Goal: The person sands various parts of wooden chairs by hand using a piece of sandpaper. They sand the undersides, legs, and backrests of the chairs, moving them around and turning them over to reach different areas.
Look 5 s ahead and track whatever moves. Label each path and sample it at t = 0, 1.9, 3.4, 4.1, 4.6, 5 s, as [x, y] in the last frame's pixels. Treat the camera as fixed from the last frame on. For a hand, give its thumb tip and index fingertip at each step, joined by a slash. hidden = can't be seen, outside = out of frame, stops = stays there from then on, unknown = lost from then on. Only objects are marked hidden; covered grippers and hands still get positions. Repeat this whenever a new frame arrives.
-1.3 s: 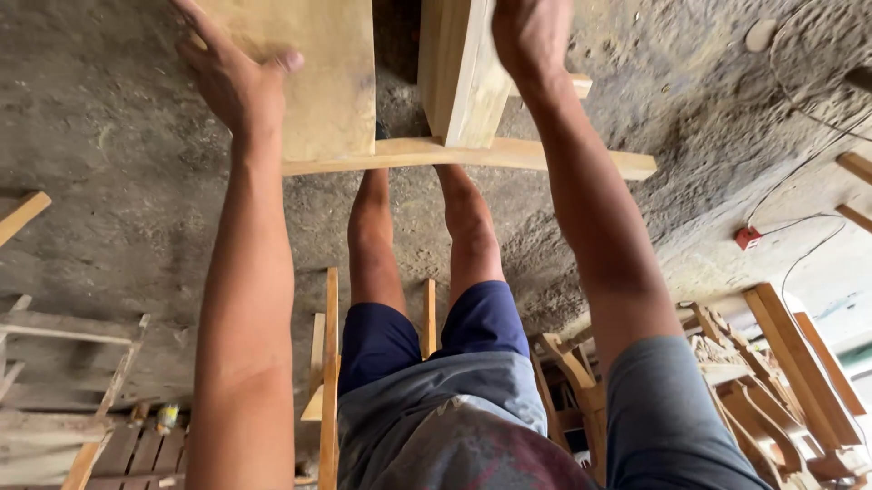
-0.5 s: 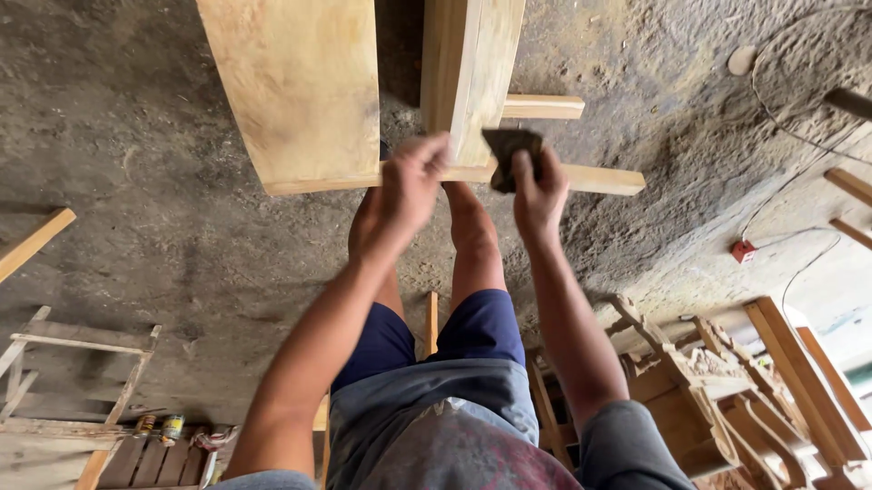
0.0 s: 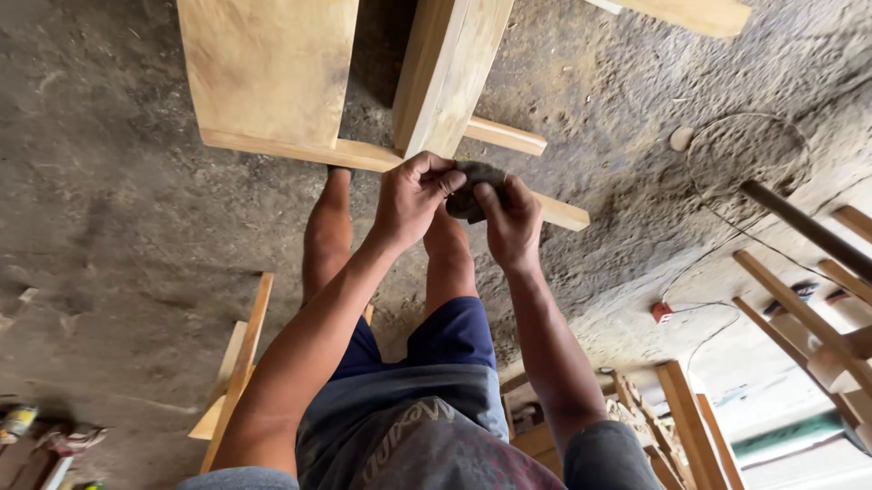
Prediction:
light wooden chair: [368, 82] [737, 177] [609, 72] outside [570, 31] [576, 19]
folded piece of sandpaper: [473, 188] [625, 344] [751, 180] [740, 166] [721, 177] [726, 167]
left hand: [462, 173]/[458, 164] outside [688, 188]/[719, 140] [652, 181]/[699, 143] [642, 179]/[685, 163] [662, 160]/[703, 156]
right hand: [483, 183]/[481, 178] [632, 349]/[631, 343] [748, 172]/[768, 175] [753, 148]/[753, 159] [741, 160]/[732, 174] [729, 154]/[733, 162]

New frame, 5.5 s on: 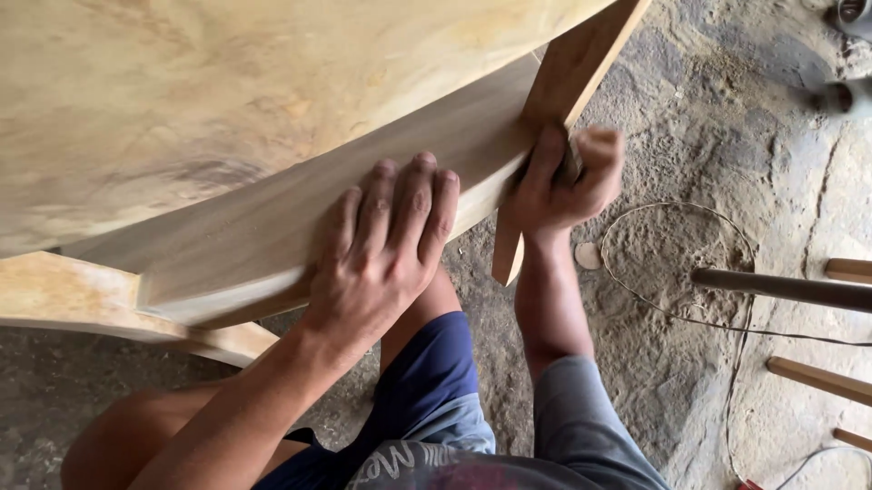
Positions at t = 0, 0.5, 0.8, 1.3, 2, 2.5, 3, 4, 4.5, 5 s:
light wooden chair: [300, 150] [293, 141] [295, 154] [284, 135] [281, 143] [274, 168] [276, 168] [262, 165] [284, 164] [272, 163]
folded piece of sandpaper: [568, 159] [556, 176] [550, 166] [564, 136] [565, 144] [579, 126] [546, 236] [563, 197] [516, 176] [520, 145]
left hand: [435, 213]/[442, 169] [444, 199]/[445, 153] [437, 206]/[440, 159] [431, 187]/[433, 136] [429, 193]/[434, 146] [441, 203]/[436, 160] [438, 207]/[443, 168] [429, 201]/[434, 153] [423, 212]/[427, 150] [417, 218]/[418, 154]
right hand: [562, 129]/[570, 151] [559, 136]/[562, 156] [550, 141]/[554, 163] [553, 109]/[561, 128] [557, 125]/[560, 147] [571, 110]/[575, 124] [533, 213]/[540, 223] [553, 185]/[565, 188] [522, 167]/[531, 153] [526, 150]/[534, 139]

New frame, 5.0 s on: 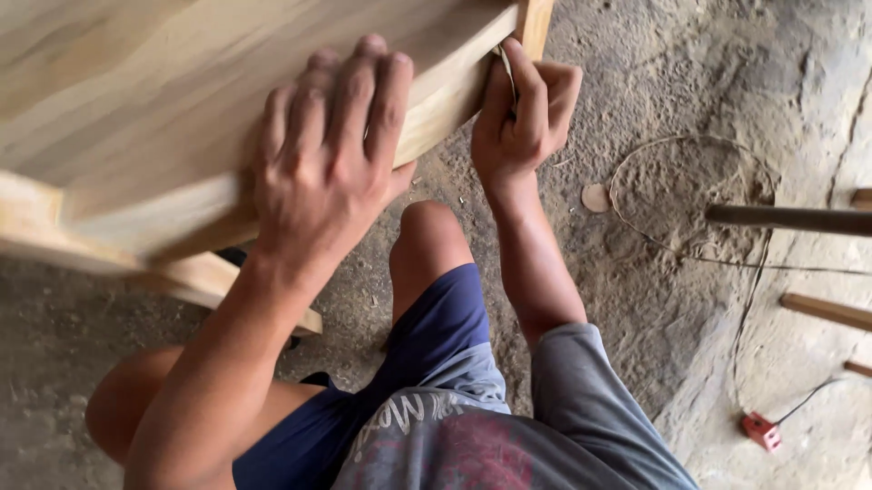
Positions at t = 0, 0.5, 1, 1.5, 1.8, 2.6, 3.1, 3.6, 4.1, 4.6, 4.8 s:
light wooden chair: [218, 95] [253, 68] [283, 37] [136, 37] [135, 56] [183, 74] [165, 100] [205, 137] [224, 128] [242, 122] [239, 106]
folded piece of sandpaper: [505, 65] [521, 196] [469, 160] [427, 167] [432, 226] [433, 239] [586, 188] [439, 190] [494, 247] [485, 219] [478, 212]
left hand: [395, 159]/[381, 75] [474, 193]/[441, 102] [443, 154]/[434, 120] [407, 176]/[403, 129] [449, 257]/[413, 147] [442, 227]/[401, 212] [457, 231]/[419, 209] [437, 268]/[407, 226] [436, 236]/[428, 241] [456, 215]/[422, 225] [447, 198]/[422, 203]
right hand: [513, 73]/[520, 56] [533, 185]/[535, 180] [458, 179]/[483, 154] [429, 202]/[468, 176] [465, 226]/[458, 181] [453, 213]/[453, 192] [569, 208]/[583, 204] [421, 261]/[432, 246] [457, 273]/[480, 225] [491, 265]/[505, 223] [473, 200]/[501, 211]

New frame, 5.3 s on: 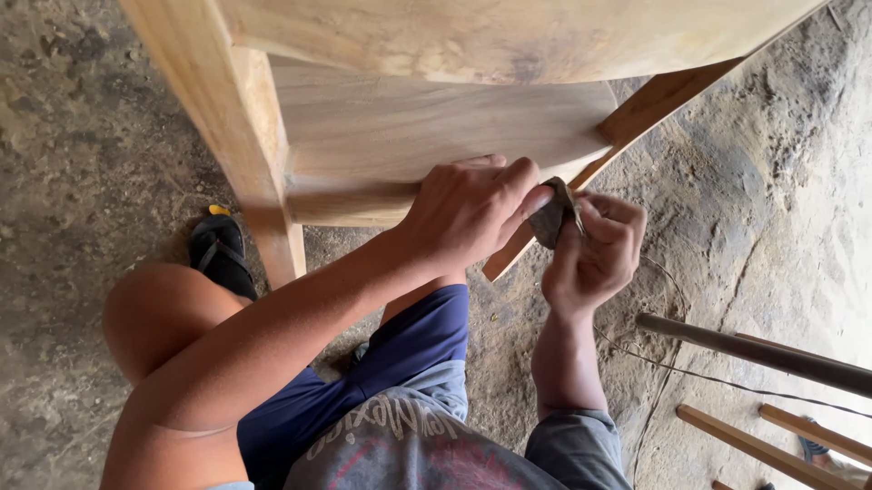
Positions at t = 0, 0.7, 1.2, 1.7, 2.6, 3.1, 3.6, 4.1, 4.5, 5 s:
light wooden chair: [429, 88] [409, 115] [399, 136] [382, 141] [367, 150] [370, 150] [378, 143] [355, 146] [356, 144] [354, 135]
folded piece of sandpaper: [556, 212] [629, 140] [595, 125] [605, 113] [585, 116] [597, 103] [616, 102] [596, 118] [622, 118] hidden
left hand: [546, 194]/[517, 192] [502, 180]/[538, 142] [514, 179]/[529, 142] [524, 166]/[531, 131] [519, 166]/[531, 132] [523, 165]/[533, 127] [523, 157]/[530, 123] [512, 164]/[520, 128] [513, 162]/[523, 127] [504, 158]/[528, 124]
right hand: [565, 214]/[572, 207] [622, 137]/[637, 138] [593, 105]/[615, 124] [620, 99]/[633, 122] [622, 102]/[627, 105] [608, 112]/[617, 101] [614, 115]/[622, 112] [617, 111]/[627, 114] [624, 116]/[632, 117] unknown

